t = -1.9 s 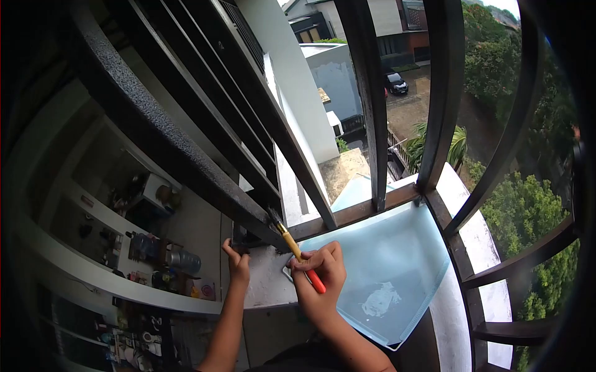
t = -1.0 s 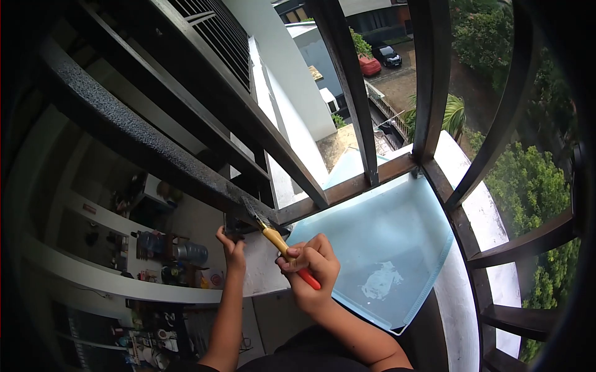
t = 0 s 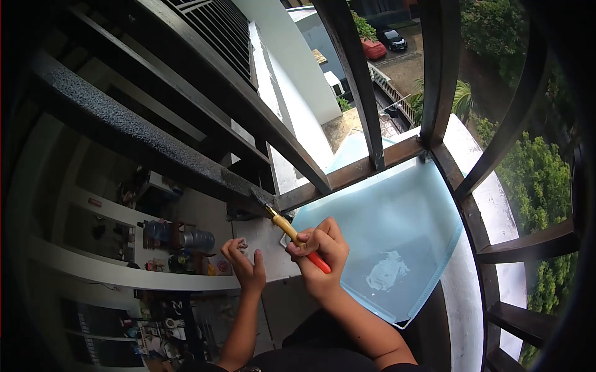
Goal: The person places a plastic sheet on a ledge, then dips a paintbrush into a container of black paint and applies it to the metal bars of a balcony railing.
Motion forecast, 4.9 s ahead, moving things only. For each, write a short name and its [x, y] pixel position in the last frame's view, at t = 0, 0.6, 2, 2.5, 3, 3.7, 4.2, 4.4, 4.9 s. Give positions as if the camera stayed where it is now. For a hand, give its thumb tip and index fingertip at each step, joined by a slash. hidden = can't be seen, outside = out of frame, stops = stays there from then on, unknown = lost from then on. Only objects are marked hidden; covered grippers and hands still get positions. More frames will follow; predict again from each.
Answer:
paintbrush with yellow and red handle: [290, 231] [302, 221] [279, 227] [263, 225] [249, 212] [270, 186] [277, 191] [198, 187] [158, 180]
left hand: [258, 251]/[240, 239] [257, 255]/[249, 245] [259, 263]/[256, 258] [258, 264]/[257, 261] [256, 266]/[255, 263] [254, 271]/[255, 264] stops
right hand: [288, 242]/[301, 254] [302, 229]/[311, 233] [276, 239]/[291, 248] [265, 239]/[277, 247] [252, 225]/[269, 238] [278, 202]/[298, 211] [280, 206]/[300, 217] [198, 208]/[213, 224] [158, 199]/[178, 211]

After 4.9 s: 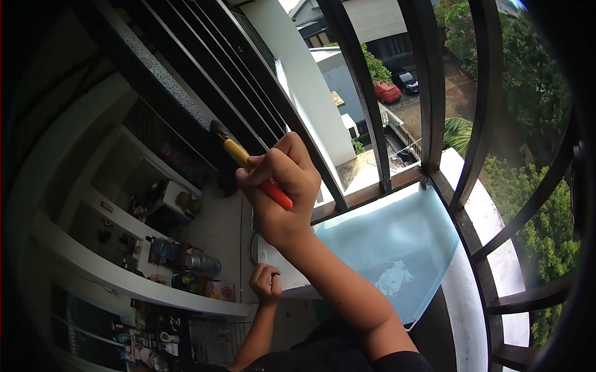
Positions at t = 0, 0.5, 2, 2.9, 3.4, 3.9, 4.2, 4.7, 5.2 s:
paintbrush with yellow and red handle: [244, 160] [213, 132] [163, 48] [131, 31] [101, 16] [101, 21] [97, 54] [95, 74] [114, 88]
left hand: [274, 276]/[276, 273] [272, 276]/[275, 275] [267, 275]/[268, 270] [235, 261]/[238, 255] [233, 269]/[235, 264] [254, 270]/[256, 266] stops
right hand: [238, 174]/[255, 183] [221, 143]/[228, 151] [168, 30]/[171, 19] outside outside outside [93, 31]/[91, 28] [102, 61]/[91, 64] [114, 64]/[108, 65]

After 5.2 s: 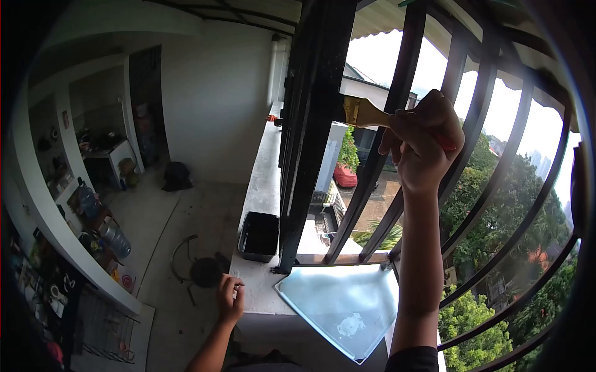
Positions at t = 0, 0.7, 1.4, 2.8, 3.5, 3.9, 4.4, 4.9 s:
paintbrush with yellow and red handle: [380, 117] [403, 40] [411, 12] outside [410, 29] outside outside outside
right hand: [404, 117]/[416, 125] [430, 49]/[444, 59] [440, 12]/[450, 20] outside [433, 16]/[442, 19] outside outside outside

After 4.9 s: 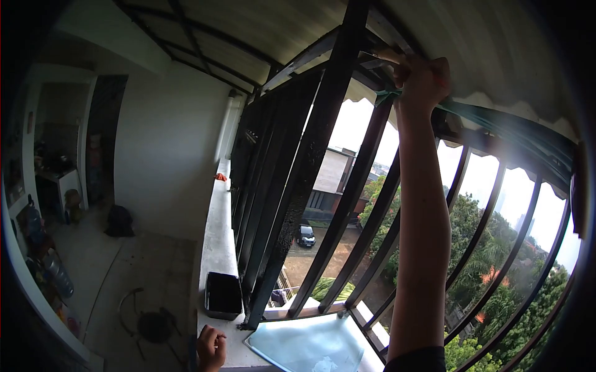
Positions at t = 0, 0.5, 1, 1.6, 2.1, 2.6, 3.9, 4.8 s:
paintbrush with yellow and red handle: [395, 57] [400, 53] [392, 19] [330, 7] outside [386, 1] [387, 17] outside
right hand: [410, 54]/[425, 65] [420, 36]/[432, 46] [399, 1]/[412, 7] outside outside outside/[408, 1] outside/[411, 15] outside

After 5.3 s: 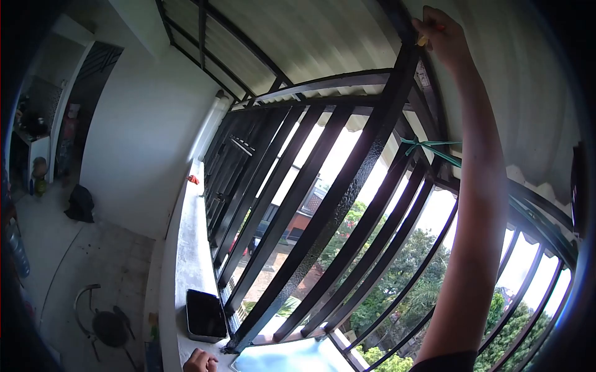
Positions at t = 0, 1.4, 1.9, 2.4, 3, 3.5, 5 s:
paintbrush with yellow and red handle: [424, 39] [436, 137] [410, 195] [333, 298] [291, 339] [273, 358] [281, 347]
right hand: [412, 20]/[428, 32] [450, 123]/[445, 150] [419, 188]/[414, 213] [322, 307]/[335, 322] [281, 349]/[294, 362] [267, 364]/[274, 370] [291, 360]/[288, 358]

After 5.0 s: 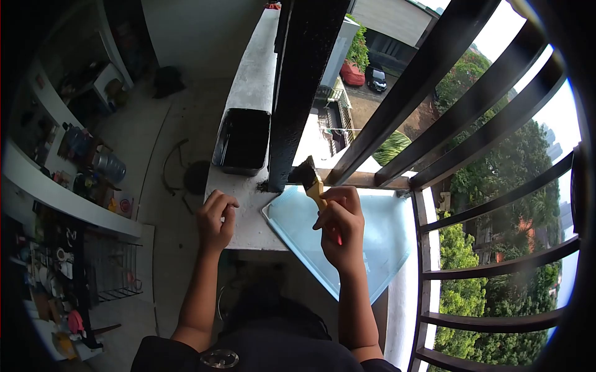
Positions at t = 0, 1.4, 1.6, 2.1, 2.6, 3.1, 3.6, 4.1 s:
paintbrush with yellow and red handle: [319, 198] [327, 193] [314, 198] [333, 196] [325, 190] [333, 181] [342, 223] [314, 218]
left hand: [230, 205]/[234, 206] [236, 216]/[242, 217] [237, 216]/[243, 217] [235, 211]/[241, 213] [233, 211]/[237, 211] [234, 211]/[237, 211] [235, 209]/[239, 211] [239, 213]/[245, 214]
right hand: [329, 224]/[320, 221] [329, 214]/[332, 209] [317, 218]/[318, 217] [333, 211]/[338, 211] [324, 184]/[333, 190] [334, 181]/[346, 188] [350, 225]/[352, 238] [318, 220]/[319, 237]

